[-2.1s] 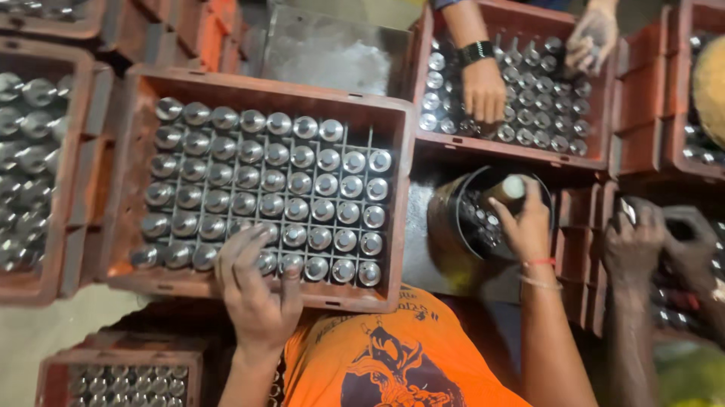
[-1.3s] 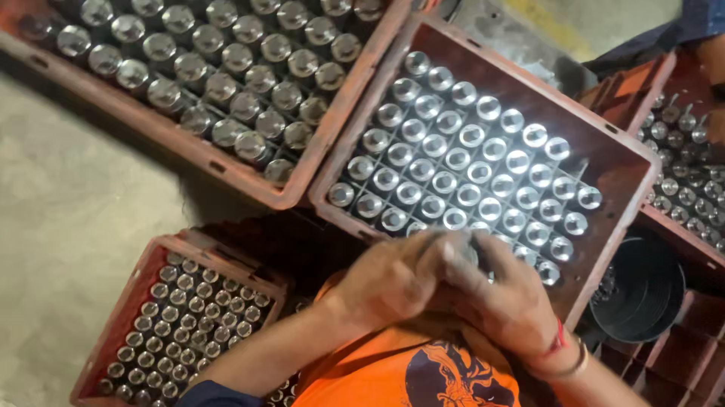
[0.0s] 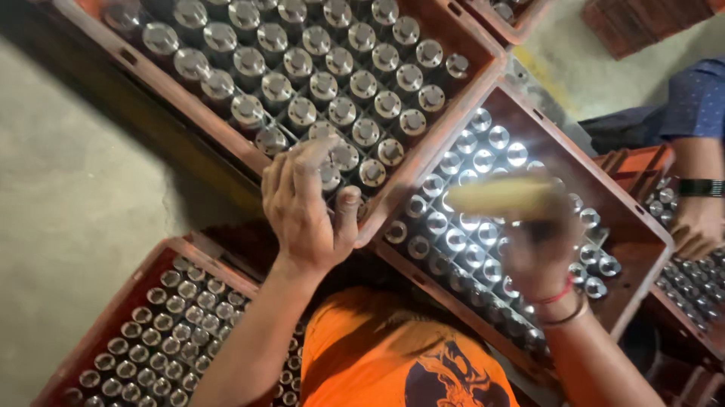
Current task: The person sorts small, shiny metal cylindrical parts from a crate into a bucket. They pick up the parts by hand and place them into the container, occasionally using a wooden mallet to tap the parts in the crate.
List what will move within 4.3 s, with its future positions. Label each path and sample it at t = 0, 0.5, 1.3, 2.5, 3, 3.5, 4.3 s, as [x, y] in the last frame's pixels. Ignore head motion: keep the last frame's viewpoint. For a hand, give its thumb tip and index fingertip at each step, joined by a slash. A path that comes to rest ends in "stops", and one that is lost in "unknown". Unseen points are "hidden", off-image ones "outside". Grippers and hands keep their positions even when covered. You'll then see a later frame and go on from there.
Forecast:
pale yellow cylindrical mallet: [504, 198] [485, 153] [562, 116] [458, 217] [472, 269] [566, 224] [628, 147]
left hand: [356, 181]/[331, 135] [350, 186]/[331, 137] [340, 184]/[327, 136] [338, 187]/[327, 133] [337, 187]/[328, 131] [331, 189]/[326, 138] [322, 184]/[327, 134]
right hand: [482, 213]/[484, 182] [509, 161]/[514, 123] [544, 121]/[576, 81] [471, 231]/[482, 194] [468, 289]/[478, 262] [492, 248]/[505, 216] [571, 162]/[625, 122]

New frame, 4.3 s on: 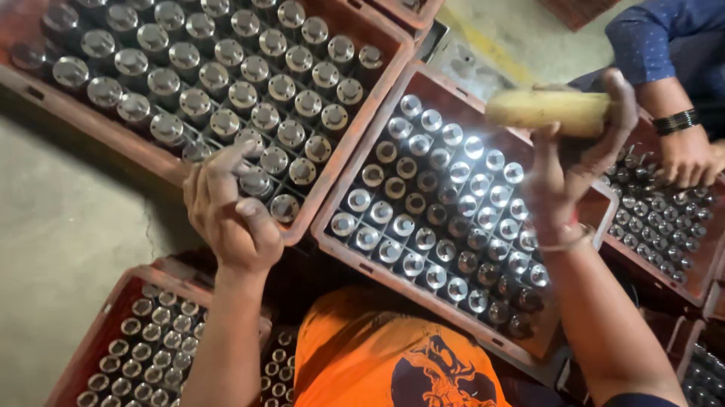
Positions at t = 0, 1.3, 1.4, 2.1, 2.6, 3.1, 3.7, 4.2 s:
pale yellow cylindrical mallet: [549, 111] [485, 206] [506, 221] [485, 277] [476, 228] [509, 171] [544, 169] [527, 212]
left hand: [245, 189]/[252, 140] [253, 194]/[255, 145] [252, 192]/[255, 140] [248, 190]/[254, 143] [260, 175]/[257, 143] [257, 173]/[254, 143] [251, 176]/[253, 143] [245, 179]/[251, 146]
right hand: [503, 134]/[542, 87] [468, 222]/[479, 180] [477, 231]/[482, 193] [466, 298]/[469, 270] [495, 241]/[505, 204] [508, 199]/[516, 154] [557, 171]/[589, 135] [518, 219]/[529, 192]

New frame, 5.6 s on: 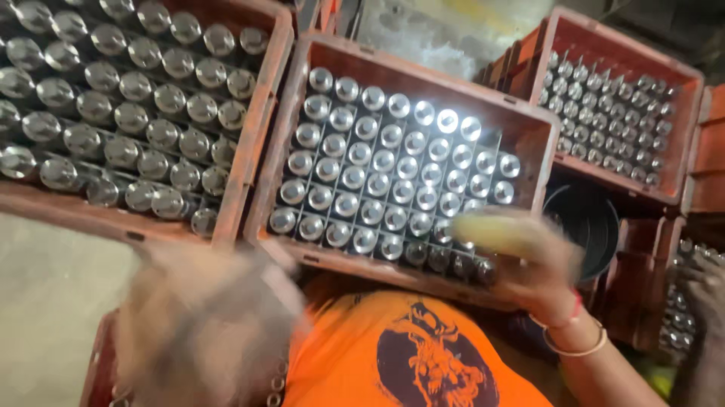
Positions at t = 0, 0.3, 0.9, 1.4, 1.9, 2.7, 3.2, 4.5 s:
pale yellow cylindrical mallet: [496, 232] [473, 198] [506, 129] [518, 151] [524, 214] [593, 304] [593, 248] [577, 230]
left hand: [277, 264]/[258, 239] [362, 315]/[363, 289] [319, 228]/[319, 204] [214, 167]/[182, 158] [216, 159]/[186, 154] [209, 172]/[179, 164] [209, 171]/[179, 161] [327, 221]/[321, 212]
right hand: [487, 243]/[492, 221] [485, 206]/[500, 171] [503, 140]/[530, 100] [530, 152]/[572, 111] [509, 218]/[539, 189] [508, 287]/[524, 261] [516, 248]/[531, 216] [599, 214]/[618, 207]

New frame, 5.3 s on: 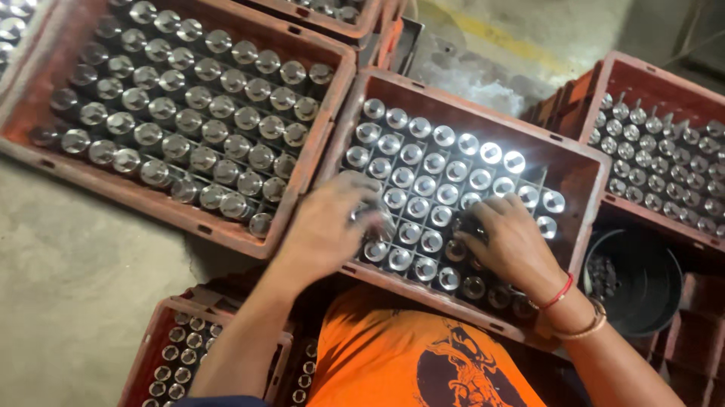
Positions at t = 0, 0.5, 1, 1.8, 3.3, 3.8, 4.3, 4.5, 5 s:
shiny metal cylinder: hidden [503, 207] [467, 229] hidden hidden hidden hidden hidden hidden
left hand: [375, 217]/[369, 206] [389, 234]/[382, 204] [383, 204]/[387, 188] [375, 173]/[364, 162] [395, 182]/[392, 166] [388, 140]/[381, 130] [393, 175]/[397, 156] [394, 177]/[400, 167] [400, 146]/[402, 140]
right hand: [463, 236]/[474, 216] [528, 202]/[520, 191] [468, 250]/[471, 223] [508, 186]/[506, 175] [486, 180]/[486, 163] [480, 181]/[493, 161] [481, 150]/[505, 151] [476, 158]/[496, 160] [594, 112]/[564, 111]

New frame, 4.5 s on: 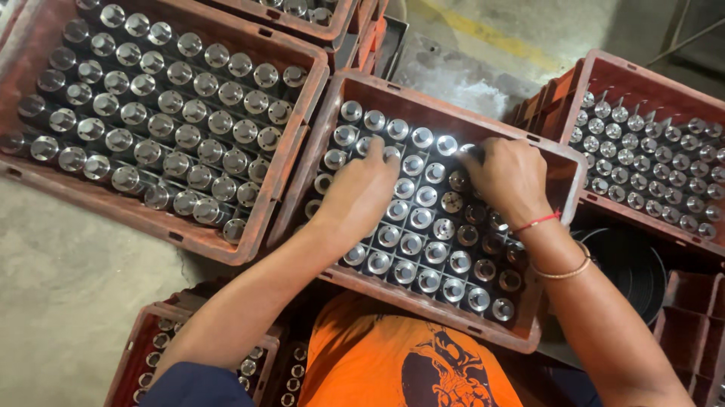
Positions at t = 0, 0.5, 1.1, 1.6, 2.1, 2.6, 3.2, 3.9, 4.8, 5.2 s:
shiny metal cylinder: hidden [532, 132] [492, 158] hidden hidden hidden hidden hidden hidden hidden
shiny metal cylinder: hidden hidden hidden hidden [599, 151] [497, 162] hidden hidden hidden hidden
shiny metal cylinder: hidden hidden hidden hidden hidden hidden hidden [418, 159] [409, 109] hidden
left hand: [377, 179]/[382, 169] [382, 148]/[385, 142] [370, 89]/[385, 94] [393, 143]/[400, 133] [420, 170]/[410, 150] [418, 126]/[407, 115] [449, 171]/[438, 143] [424, 171]/[423, 143] [384, 75]/[414, 96] [428, 145]/[420, 121]
right hand: [458, 159]/[479, 161] [569, 113]/[540, 112] [478, 153]/[511, 150] [483, 160]/[497, 160] [613, 142]/[592, 138] [488, 176]/[503, 157] [488, 199]/[493, 183] [542, 165]/[539, 153] [511, 205]/[520, 189] [511, 195]/[519, 186]

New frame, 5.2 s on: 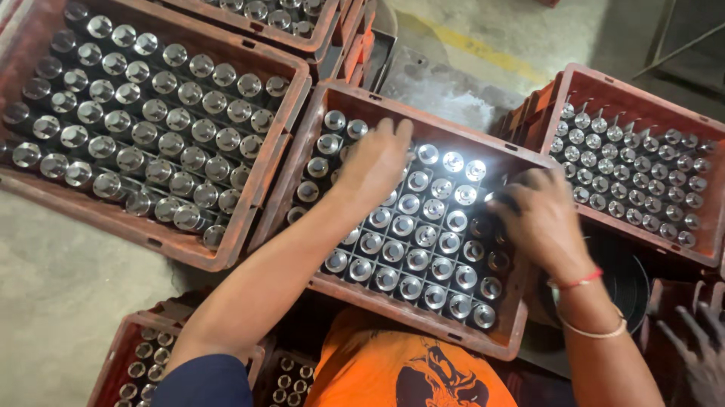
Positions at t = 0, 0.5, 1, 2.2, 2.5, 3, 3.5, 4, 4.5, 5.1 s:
shiny metal cylinder: hidden hidden hidden hidden hidden hidden [459, 166] [476, 170] hidden hidden
shiny metal cylinder: hidden hidden hidden hidden hidden hidden hidden hidden [519, 211] [630, 190]
left hand: [413, 153]/[404, 130] [394, 145]/[374, 126] [338, 61]/[368, 74] [363, 121]/[358, 110] [352, 53]/[357, 53] [356, 131]/[354, 104] [350, 121]/[339, 110] [339, 94]/[323, 67] [356, 114]/[334, 73] [342, 111]/[351, 100]
right hand: [494, 203]/[502, 194] [491, 208]/[516, 188] [476, 181]/[492, 173] [427, 159]/[446, 139] [421, 177]/[436, 162] [418, 180]/[435, 179] [501, 117]/[451, 132] [456, 175]/[461, 157] [517, 221]/[527, 202] [693, 196]/[660, 172]

